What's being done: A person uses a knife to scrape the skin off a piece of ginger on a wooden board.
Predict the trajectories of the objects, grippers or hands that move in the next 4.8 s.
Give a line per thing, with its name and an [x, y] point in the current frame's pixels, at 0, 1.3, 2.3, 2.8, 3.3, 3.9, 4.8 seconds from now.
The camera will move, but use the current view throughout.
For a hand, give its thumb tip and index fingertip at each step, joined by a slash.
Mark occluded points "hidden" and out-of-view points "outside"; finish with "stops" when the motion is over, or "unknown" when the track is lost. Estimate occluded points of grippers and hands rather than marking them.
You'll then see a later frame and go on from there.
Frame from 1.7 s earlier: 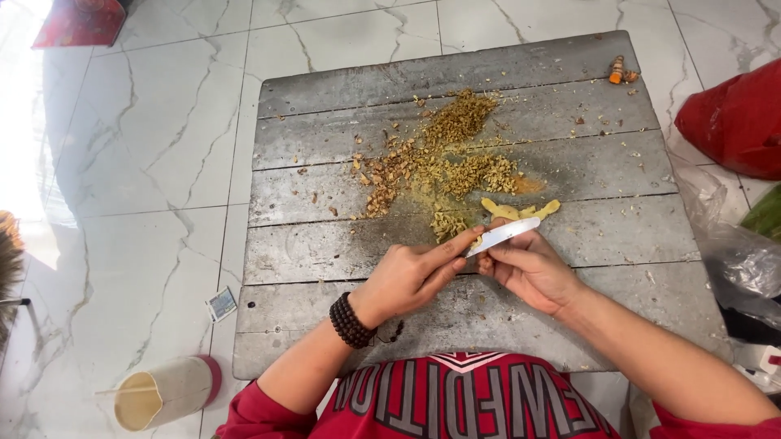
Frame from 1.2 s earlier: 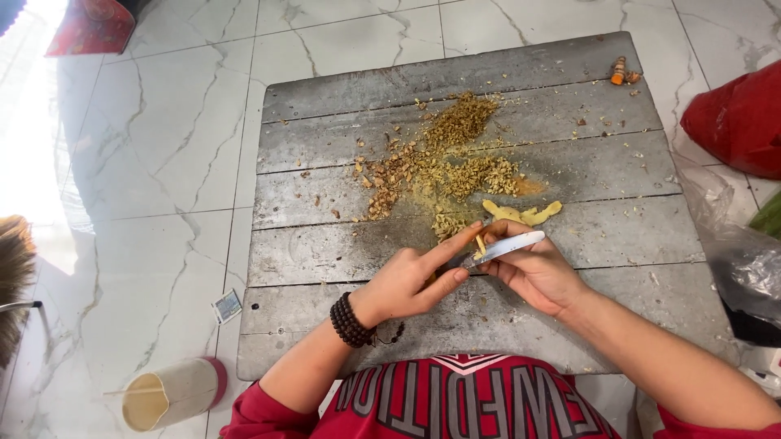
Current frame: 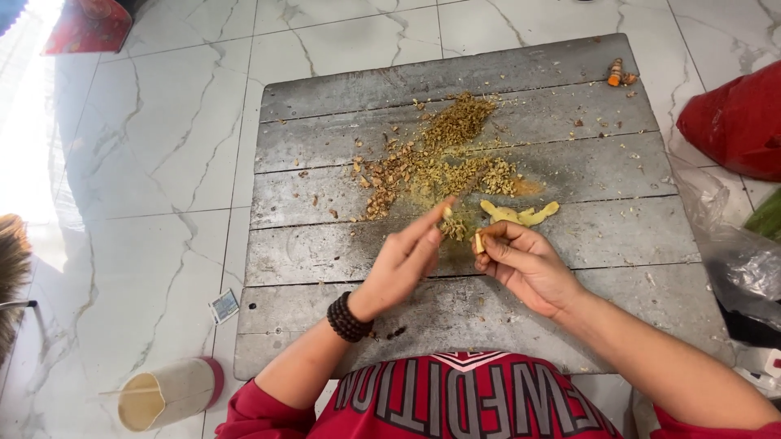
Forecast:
knife with yellow handle: [437, 237] [449, 217] [440, 234] [477, 256] [480, 255] [460, 224] [441, 218]
small peeled ginger piece: [478, 244] [488, 231] [486, 232] [478, 241] [477, 244] [479, 238] [484, 238]
left hand: [434, 235]/[453, 203] [433, 232]/[450, 219] [446, 243]/[453, 201] [462, 270]/[477, 229] [463, 270]/[481, 232] [448, 245]/[464, 214] [430, 236]/[447, 212]

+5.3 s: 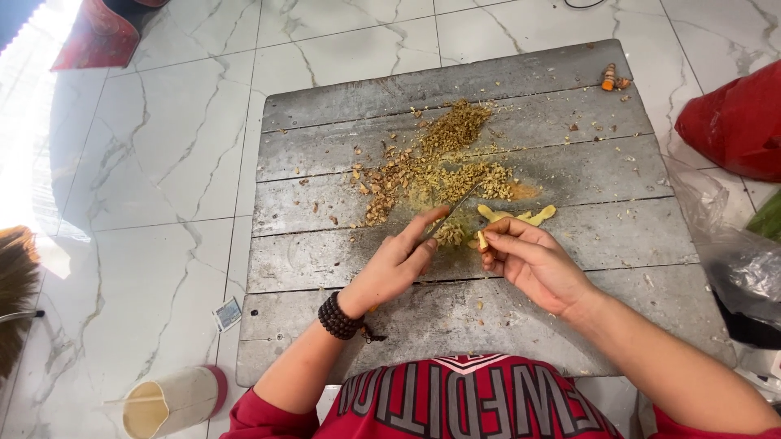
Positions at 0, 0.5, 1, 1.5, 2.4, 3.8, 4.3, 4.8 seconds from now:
knife with yellow handle: [439, 223] [441, 217] [470, 255] [472, 254] [454, 228] [468, 252] stops
left hand: [432, 237]/[452, 201] [428, 240]/[444, 216] [454, 269]/[470, 224] [460, 272]/[478, 234] [446, 248]/[457, 218] [457, 269]/[468, 226] [458, 273]/[472, 227] [459, 271]/[478, 231]
right hand: [491, 235]/[484, 232] [493, 234]/[485, 231] [486, 248]/[479, 237] [485, 254]/[478, 238] [485, 245]/[478, 234] [485, 249]/[478, 229] [484, 253]/[478, 233] [484, 257]/[479, 244]

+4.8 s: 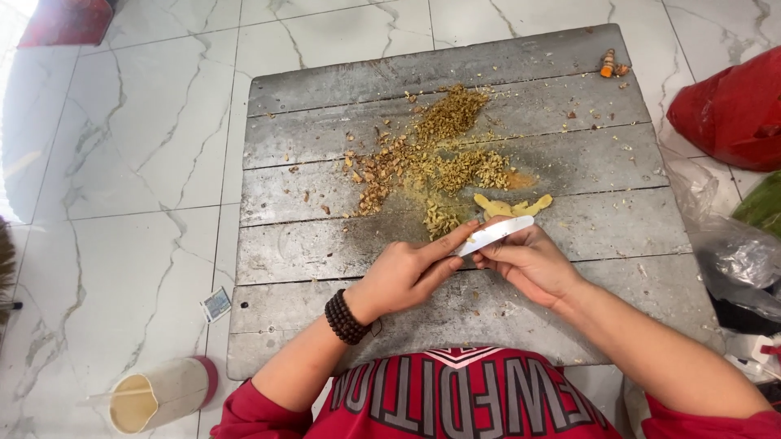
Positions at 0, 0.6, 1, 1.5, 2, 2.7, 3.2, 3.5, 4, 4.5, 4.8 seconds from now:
knife with yellow handle: [471, 244] [471, 254] [473, 245] [450, 213] [445, 213] [454, 233] [471, 249] [474, 247] [457, 232] [433, 217] [437, 219]
small peeled ginger piece: [471, 238] [470, 242] [471, 241] [475, 232] [480, 223] [477, 227] [471, 237] [472, 239] [479, 238] [487, 217] [485, 219]
left hand: [458, 264]/[478, 222] [455, 269]/[476, 225] [457, 261]/[477, 227] [435, 229]/[451, 210] [433, 236]/[443, 199] [448, 245]/[454, 208] [455, 267]/[471, 229] [464, 263]/[485, 223] [446, 241]/[466, 217] [430, 227]/[442, 240] [427, 226]/[440, 204]
right hand: [481, 247]/[476, 234] [480, 251]/[476, 235] [480, 250]/[470, 232] [483, 230]/[476, 222] [489, 221]/[481, 214] [486, 227]/[479, 218] [484, 241]/[472, 229] [485, 248]/[478, 231] [487, 237]/[478, 226] [497, 219]/[491, 210] [495, 221]/[489, 211]

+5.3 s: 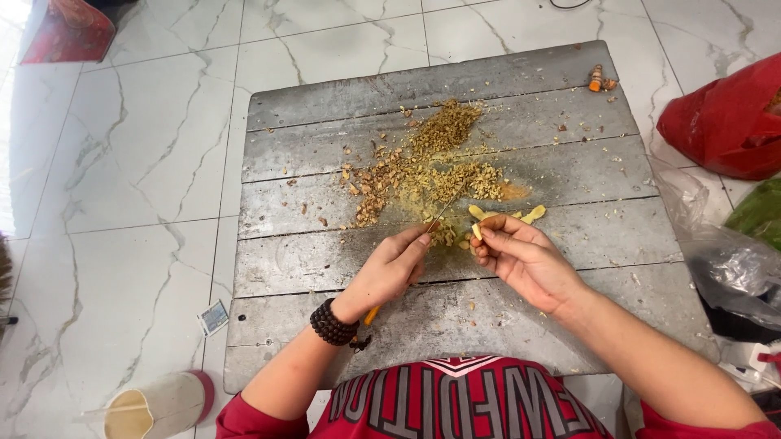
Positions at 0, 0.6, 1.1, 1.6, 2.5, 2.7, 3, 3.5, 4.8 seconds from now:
knife with yellow handle: [431, 228] [432, 233] [426, 237] [464, 256] [446, 231] [434, 232] [438, 232] [441, 233] [466, 257]
small peeled ginger piece: [477, 232] [477, 234] [475, 235] [463, 246] [467, 246] [469, 239] [468, 239] [469, 239] [462, 246]
left hand: [424, 239]/[439, 235] [426, 239]/[441, 220] [426, 244]/[434, 208] [451, 275]/[466, 234] [431, 251]/[448, 219] [425, 244]/[438, 211] [432, 245]/[439, 220] [436, 251]/[449, 228] [448, 275]/[464, 234]
right hand: [485, 233]/[479, 225] [486, 235]/[480, 226] [484, 236]/[476, 227] [476, 257]/[469, 241] [476, 249]/[467, 237] [479, 242]/[470, 232] [480, 241]/[471, 232] [479, 239]/[470, 230] [475, 256]/[463, 239]

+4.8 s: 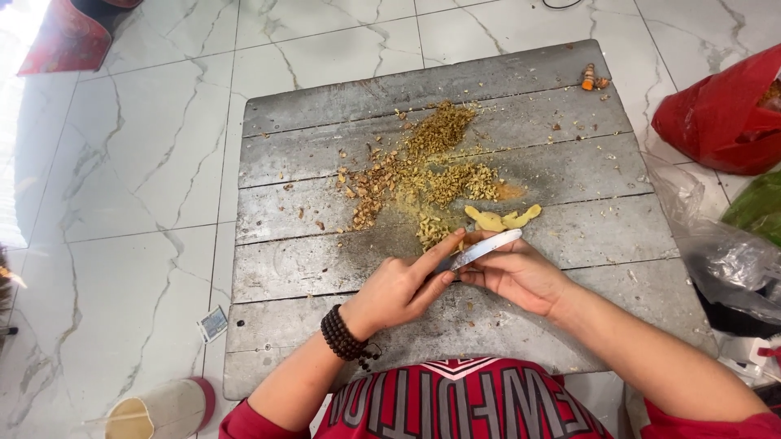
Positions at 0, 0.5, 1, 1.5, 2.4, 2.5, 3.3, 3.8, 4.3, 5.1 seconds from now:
knife with yellow handle: [465, 257] [465, 255] [462, 252] [451, 249] [444, 235] [446, 240] [461, 250] [470, 253] stops
left hand: [448, 276]/[462, 234] [449, 273]/[465, 235] [451, 273]/[464, 239] [443, 266]/[452, 222] [437, 257]/[447, 220] [435, 259]/[444, 218] [448, 270]/[463, 238] [448, 271]/[466, 229] [450, 272]/[469, 238] [452, 275]/[469, 235]

